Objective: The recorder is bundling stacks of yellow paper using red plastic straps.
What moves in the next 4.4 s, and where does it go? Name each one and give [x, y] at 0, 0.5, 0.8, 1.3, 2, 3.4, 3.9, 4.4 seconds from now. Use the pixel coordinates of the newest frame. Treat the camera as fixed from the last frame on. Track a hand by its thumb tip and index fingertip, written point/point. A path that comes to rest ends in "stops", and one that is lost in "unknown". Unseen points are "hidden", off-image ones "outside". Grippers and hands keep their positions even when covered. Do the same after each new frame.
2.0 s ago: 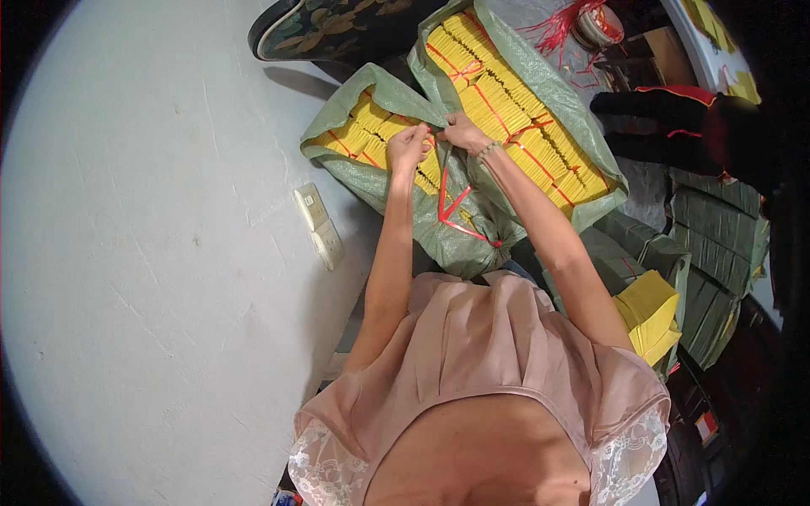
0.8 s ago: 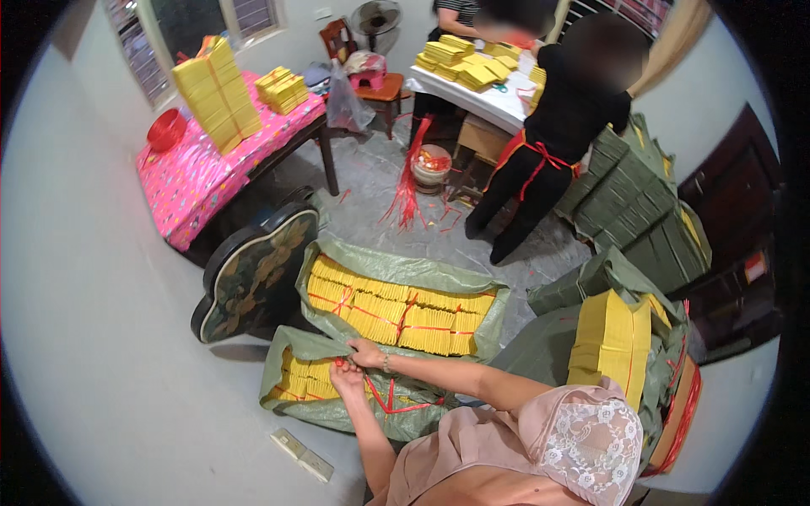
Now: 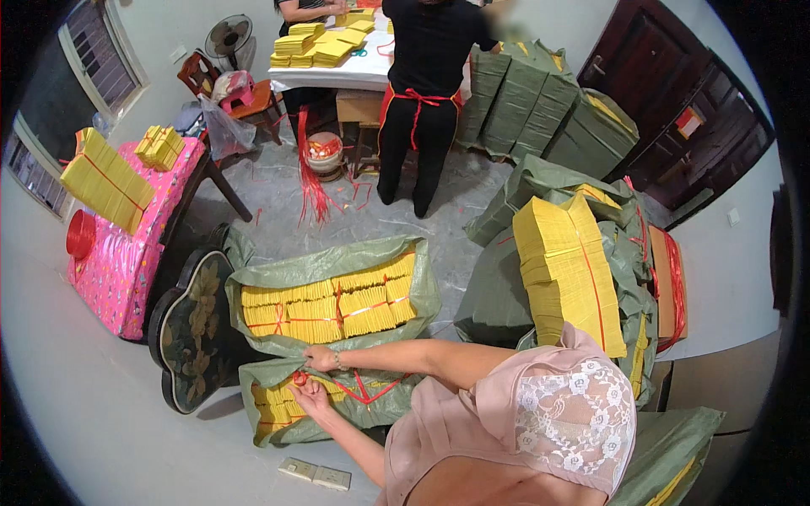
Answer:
red plastic strap: [300, 378] [297, 388] [290, 374] [300, 385] outside [407, 299] [335, 325] [290, 340]
left hand: [285, 384]/[297, 382] [286, 405]/[292, 397] [293, 378]/[291, 373] [337, 405]/[337, 395] outside [344, 331]/[310, 315] [337, 367]/[349, 366] [298, 390]/[308, 381]
right hand: [304, 368]/[305, 360] [303, 370]/[306, 366] [302, 366]/[305, 366] [297, 398]/[303, 389] [405, 489]/[401, 482] [411, 247]/[419, 251] [374, 280]/[356, 286] [323, 387]/[316, 384]

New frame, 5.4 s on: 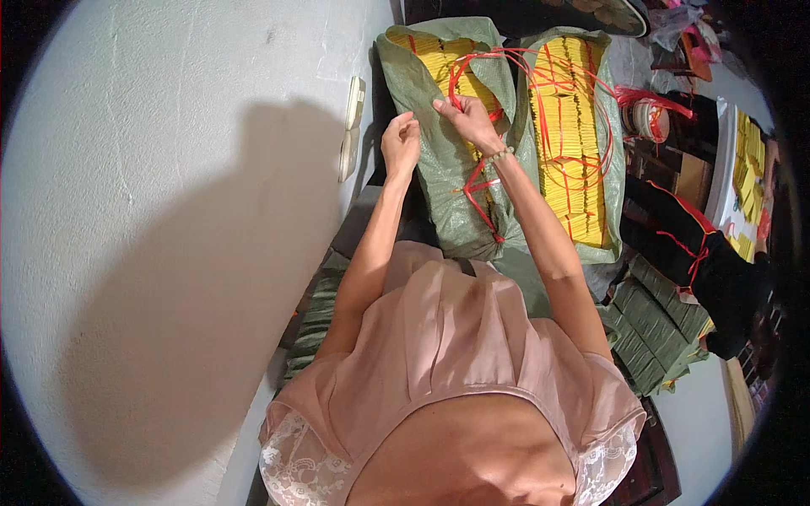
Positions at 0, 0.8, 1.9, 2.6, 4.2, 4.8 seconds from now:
red plastic strap: [506, 57] [509, 58] [498, 60] [494, 65] [492, 79] [490, 79]
left hand: [413, 124]/[411, 114] [418, 139]/[413, 117] [411, 106]/[413, 122] [407, 117]/[408, 126] [393, 129]/[410, 129] [414, 116]/[410, 130]
right hand: [435, 103]/[451, 118] [437, 104]/[448, 120] [421, 121]/[435, 128] [422, 127]/[424, 123] [419, 126]/[418, 123] [419, 138]/[415, 123]

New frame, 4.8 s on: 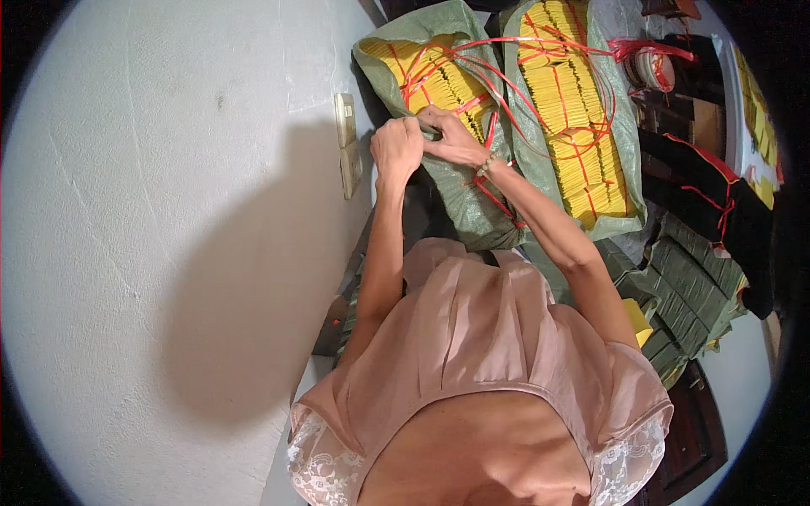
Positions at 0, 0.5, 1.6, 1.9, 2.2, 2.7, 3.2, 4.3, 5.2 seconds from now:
left hand: [409, 117]/[409, 130] [394, 118]/[396, 115] [406, 123]/[404, 120] [405, 124]/[405, 122] [402, 127]/[404, 124] [411, 128]/[405, 123] [408, 130]/[404, 127] [417, 130]/[408, 126] [401, 133]/[404, 136]
right hand: [420, 137]/[413, 122] [414, 121]/[415, 112] unknown

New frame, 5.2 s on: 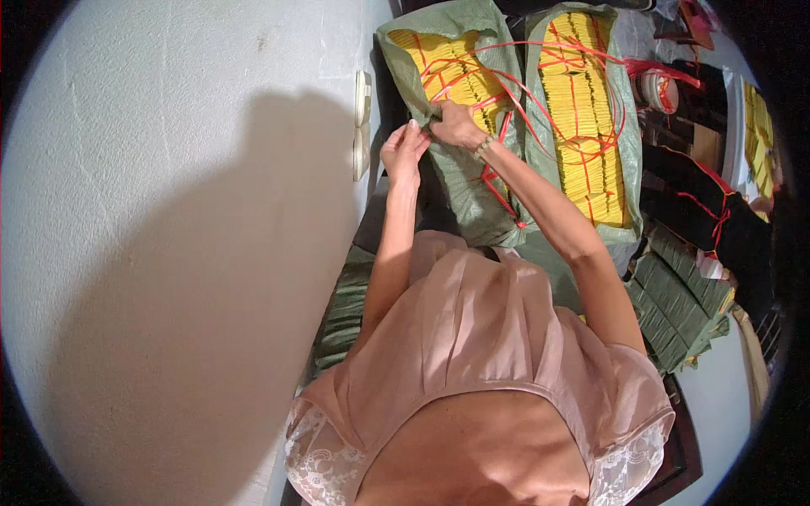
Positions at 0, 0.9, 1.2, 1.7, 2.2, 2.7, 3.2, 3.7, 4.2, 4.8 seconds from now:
right hand: [432, 127]/[427, 112] [424, 116]/[435, 122] [422, 116]/[429, 118] [427, 114]/[431, 106] [422, 118]/[429, 120] [423, 118]/[430, 116] [424, 119]/[432, 115] [424, 123]/[435, 127] stops

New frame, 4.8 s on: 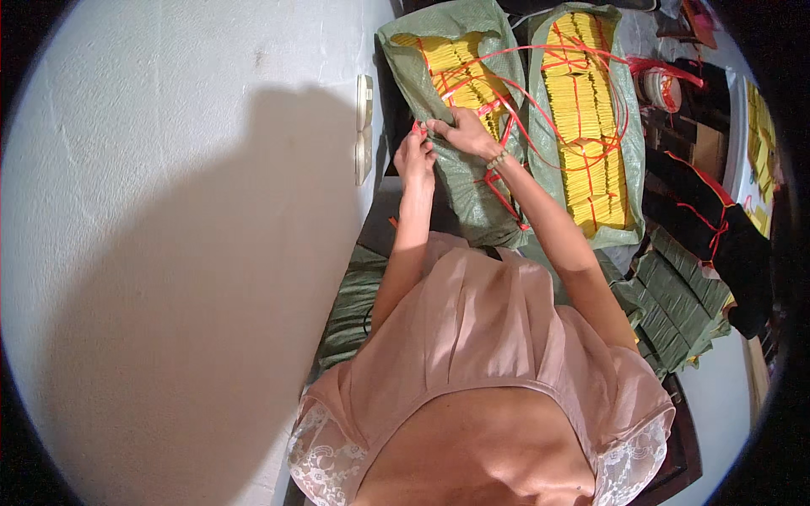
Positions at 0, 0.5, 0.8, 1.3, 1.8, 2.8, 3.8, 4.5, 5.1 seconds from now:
red plastic strap: [504, 81] [510, 96] [520, 127] [353, 425] [318, 344] [442, 204] [446, 204] [454, 126] [495, 96]
green woven sack of yellow paper: [462, 125] [461, 122] [460, 121] [463, 122] [475, 136] [464, 122] [465, 121] [468, 119] [474, 121]
left hand: [416, 129]/[419, 128] [417, 119]/[422, 122] [397, 147]/[404, 151] [301, 502]/[319, 490] [248, 445]/[256, 442] [436, 122]/[439, 126] [444, 125]/[446, 139] [470, 134]/[463, 142] [498, 103]/[487, 91]
right hand: [430, 124]/[437, 125] [430, 119]/[438, 120] [423, 117]/[434, 119] [429, 116]/[430, 102] [409, 163]/[410, 151] [456, 190]/[453, 177] [498, 110]/[504, 111] [513, 99]/[519, 96] [522, 102]/[525, 105]

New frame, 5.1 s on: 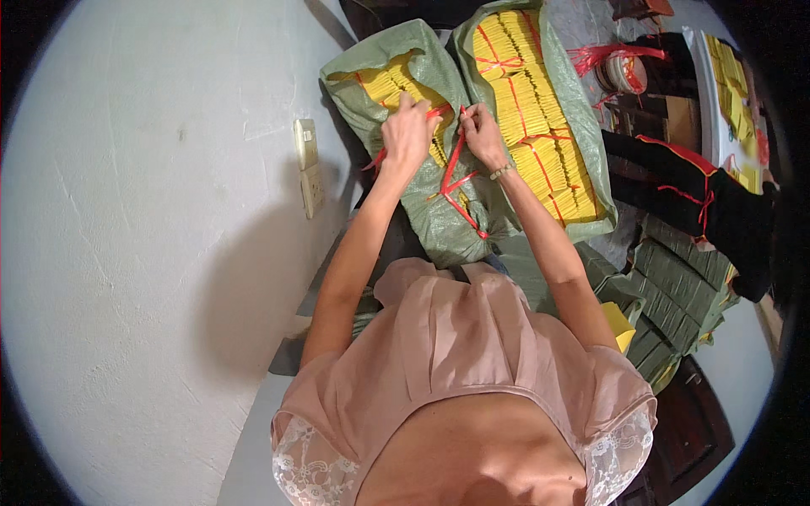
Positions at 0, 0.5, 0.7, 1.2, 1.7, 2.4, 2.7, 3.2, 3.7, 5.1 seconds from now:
red plastic strap: [434, 114] [443, 111] [448, 116] [427, 115] [421, 114] [417, 121] [398, 112] [382, 118] [390, 129] [411, 114]
green woven sack of yellow paper: [418, 142] [416, 139] [413, 139] [408, 138] [407, 137] [405, 136] [412, 139] [400, 143] [404, 141] [403, 137]
left hand: [434, 120]/[422, 111] [438, 111]/[431, 110] [437, 109]/[431, 114] [418, 115]/[421, 130] [407, 101]/[414, 124] [411, 99]/[415, 118] [388, 128]/[386, 122] [376, 149]/[382, 155] [361, 154]/[363, 159] [404, 111]/[399, 125]
right hand: [465, 114]/[468, 117] [460, 114]/[463, 115] [459, 114]/[462, 114] [450, 108]/[459, 104] [429, 123]/[435, 118] [419, 125]/[425, 121] stops

